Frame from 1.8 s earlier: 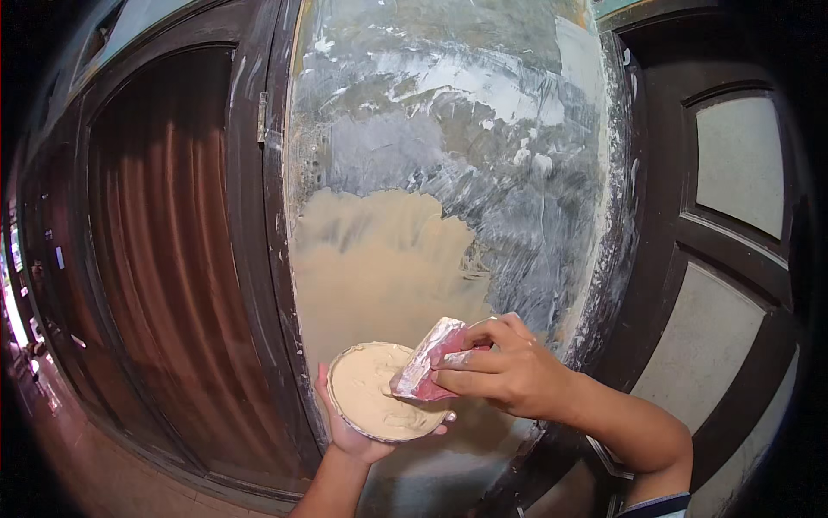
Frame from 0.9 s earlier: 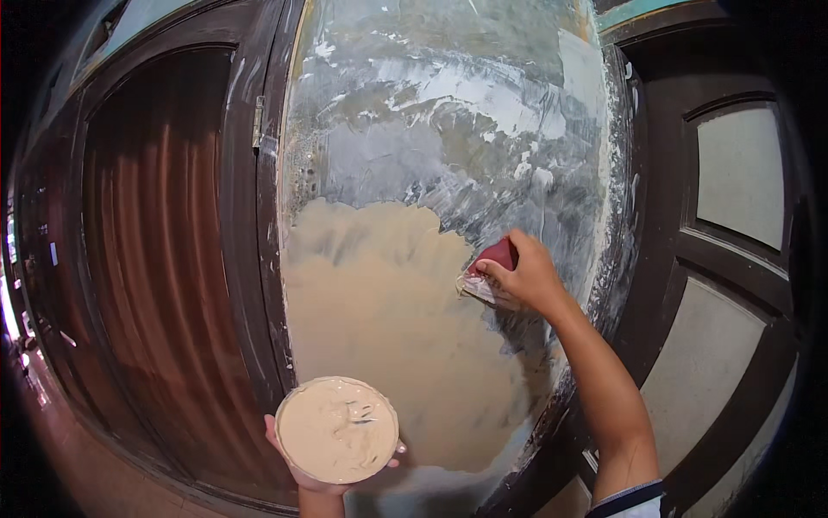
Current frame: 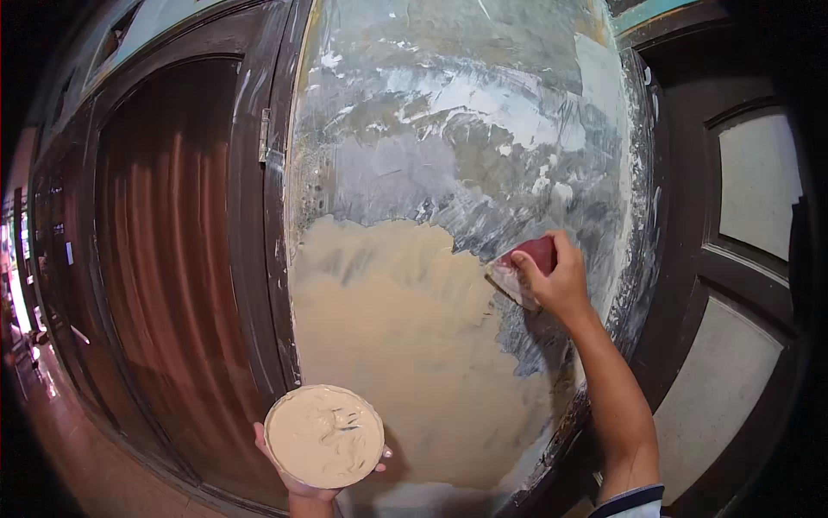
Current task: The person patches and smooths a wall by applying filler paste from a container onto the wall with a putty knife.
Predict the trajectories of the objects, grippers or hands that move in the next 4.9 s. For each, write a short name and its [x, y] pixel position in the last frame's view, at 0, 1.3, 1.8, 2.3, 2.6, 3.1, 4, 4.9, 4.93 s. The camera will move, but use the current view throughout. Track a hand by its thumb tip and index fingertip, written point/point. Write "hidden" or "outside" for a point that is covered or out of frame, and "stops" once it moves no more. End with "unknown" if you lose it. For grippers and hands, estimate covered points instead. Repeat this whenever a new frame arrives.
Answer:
round container of beige filler paste: [323, 436] [332, 454] [332, 462] [339, 465] [342, 464] [334, 458] stops
red plastic putty knife: [521, 272] [476, 319] [470, 322] [512, 278] [465, 327] [484, 288] [525, 287] [487, 313] [507, 290]
left hand: [249, 420]/[336, 395] [252, 443]/[340, 409] [257, 454]/[338, 421] [263, 457]/[345, 423] [266, 456]/[349, 422] [257, 451]/[343, 417] stops
right hand: [511, 262]/[533, 250] [467, 314]/[491, 292] [464, 326]/[482, 304] [496, 280]/[524, 261] [459, 335]/[477, 309] [471, 291]/[496, 273] [516, 271]/[540, 258] [474, 318]/[495, 297] [489, 299]/[512, 281]

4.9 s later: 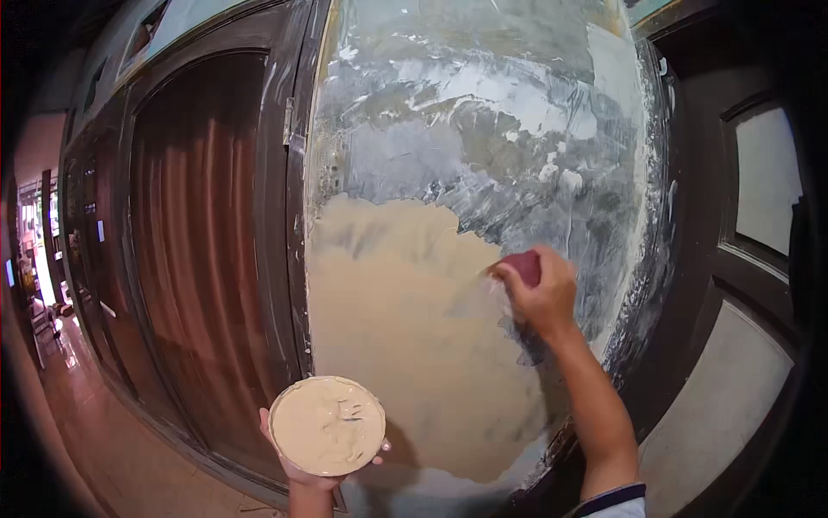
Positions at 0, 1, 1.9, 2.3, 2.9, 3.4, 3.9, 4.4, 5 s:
round container of beige filler paste: [327, 426] [326, 435] [328, 452] [385, 451] [356, 487] [369, 485] [376, 487] [378, 497] [380, 505]
red plastic putty knife: [514, 276] [523, 265] [547, 283] [450, 437] [429, 481] [417, 493] [418, 493] [416, 498] [460, 457]
left hand: [258, 407]/[339, 385] [256, 416]/[335, 395] [262, 429]/[341, 411] [326, 424]/[398, 419] [304, 457]/[375, 465] [318, 454]/[389, 466] [327, 457]/[396, 468] [331, 469]/[398, 476] [323, 486]/[395, 479]
right hand: [495, 283]/[519, 267] [508, 261]/[534, 249] [540, 274]/[567, 265] [440, 411]/[443, 412] [435, 484]/[437, 475] [434, 508]/[422, 498] [433, 510]/[423, 499] [434, 512]/[427, 503] [473, 461]/[475, 455]

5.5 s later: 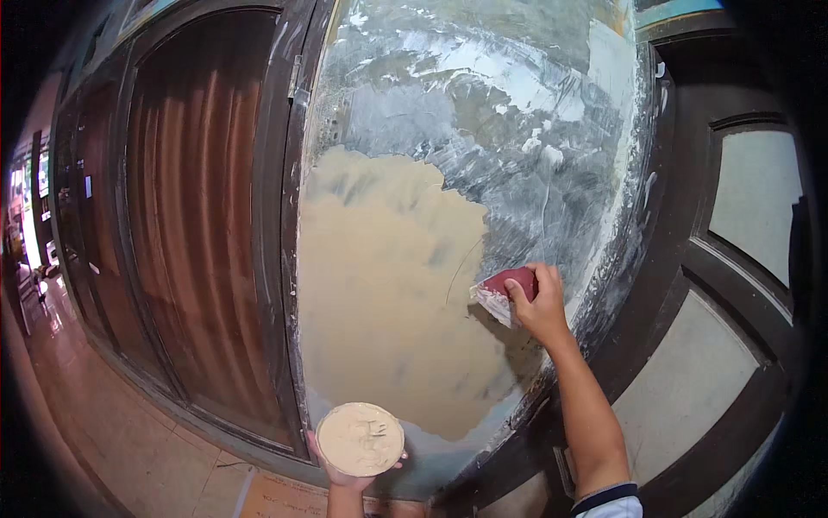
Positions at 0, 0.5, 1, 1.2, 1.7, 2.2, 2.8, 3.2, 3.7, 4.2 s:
round container of beige filler paste: [360, 439] [352, 431] [338, 420] [340, 418] [334, 412] [328, 410] [329, 415] [328, 418] [335, 413] [372, 372]
red plastic putty knife: [501, 293] [498, 287] [486, 303] [503, 281] [478, 301] [517, 271] [496, 281] [516, 262] [526, 260] [467, 332]
left hand: [303, 430]/[366, 409] [295, 425]/[357, 402] [283, 410]/[347, 390] [284, 406]/[350, 387] [281, 402]/[342, 382] [274, 401]/[335, 384] [276, 406]/[339, 389] [275, 408]/[337, 391] [276, 397]/[351, 378] [302, 351]/[379, 329]
right hand: [509, 285]/[522, 272] [494, 286]/[512, 271] [485, 300]/[503, 281] [495, 283]/[516, 267] [475, 299]/[495, 279] [507, 270]/[530, 260] [491, 287]/[511, 272] [504, 260]/[528, 250] [538, 245]/[552, 238] [491, 355]/[466, 349]

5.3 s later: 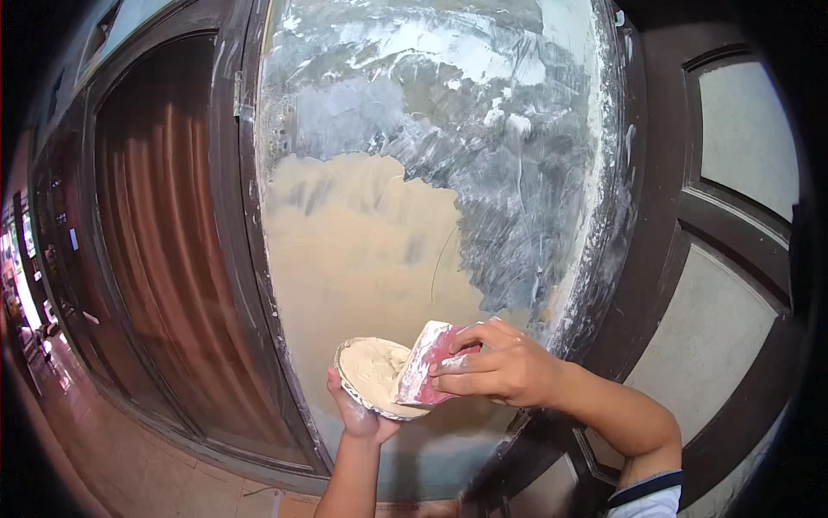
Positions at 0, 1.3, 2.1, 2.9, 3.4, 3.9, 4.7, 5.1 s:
round container of beige filler paste: [384, 378] [377, 404] [350, 410] [336, 410] [333, 412] [354, 391] [377, 368] [386, 372]
red plastic putty knife: [433, 365] [480, 280] [454, 287] [442, 297] [475, 241] [503, 218] [459, 343] [452, 361]
left hand: [320, 367]/[381, 339] [309, 401]/[375, 357] [282, 413]/[354, 369] [269, 413]/[339, 371] [265, 413]/[339, 372] [278, 386]/[360, 350] [294, 353]/[371, 317] [313, 355]/[385, 326]
right hand: [469, 386]/[436, 386] [481, 273]/[494, 250] [452, 282]/[465, 258] [447, 285]/[461, 264] [465, 250]/[483, 230] [500, 209]/[520, 199] [492, 379]/[468, 368] [485, 393]/[459, 384]

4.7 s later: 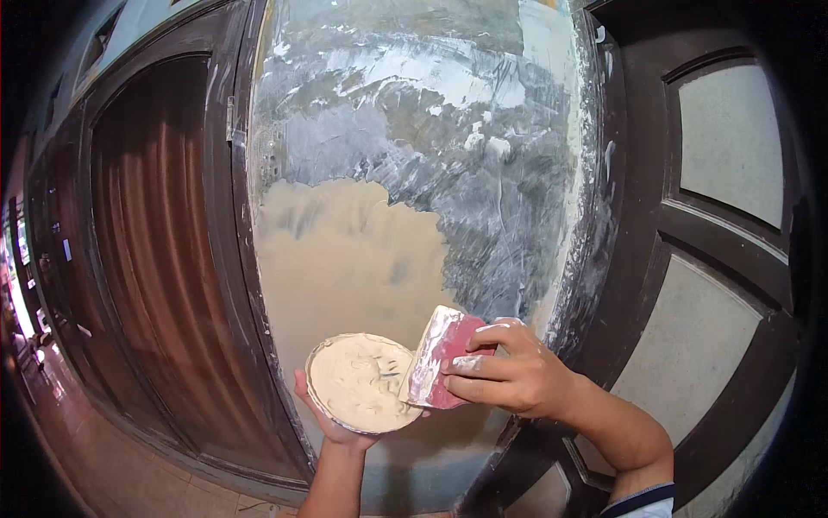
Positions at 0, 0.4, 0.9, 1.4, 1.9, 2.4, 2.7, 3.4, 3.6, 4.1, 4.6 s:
round container of beige filler paste: [366, 383] [375, 387] [395, 398] [351, 417] [343, 419] [347, 430] [344, 431] [330, 404] [328, 404] [327, 401] [360, 390]
red plastic putty knife: [442, 359] [436, 376] [443, 370] [481, 278] [476, 252] [459, 283] [465, 270] [407, 365] [394, 380] [382, 389] [404, 372]
left hand: [288, 369]/[360, 335] [306, 371]/[374, 343] [324, 383]/[388, 359] [276, 409]/[358, 375] [269, 417]/[348, 378] [273, 431]/[342, 387] [271, 430]/[342, 386] [248, 398]/[331, 359] [249, 390]/[328, 357] [259, 380]/[332, 358] [289, 371]/[364, 349]
right hand: [475, 392]/[451, 382] [468, 405]/[443, 396] [478, 382]/[457, 370] [479, 271]/[494, 251] [466, 260]/[486, 235] [456, 273]/[475, 249] [457, 267]/[476, 244] [450, 386]/[414, 383] [424, 416]/[391, 413] [410, 431]/[376, 423] [443, 397]/[410, 383]

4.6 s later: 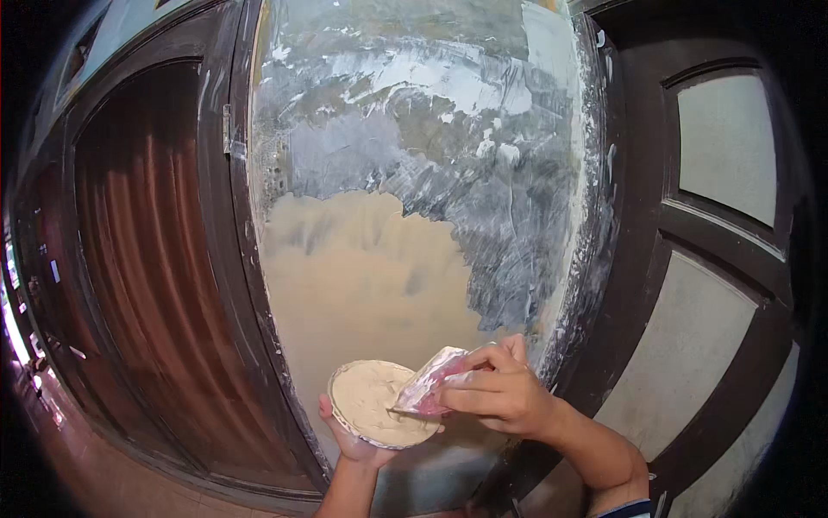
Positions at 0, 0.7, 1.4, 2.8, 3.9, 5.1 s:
round container of beige filler paste: [383, 404] [361, 414] [351, 412] [362, 433] [350, 428] [352, 403]
red plastic putty knife: [432, 385] [493, 290] [484, 290] [473, 303] [487, 302] [486, 301]
left hand: [310, 394]/[381, 363] [282, 420]/[364, 365] [277, 421]/[350, 363] [292, 450]/[355, 390] [277, 440]/[341, 386] [281, 419]/[349, 361]
right hand: [471, 404]/[442, 395] [492, 285]/[502, 270] [479, 281]/[497, 261] [465, 296]/[485, 274] [479, 291]/[501, 272] [480, 290]/[501, 271]

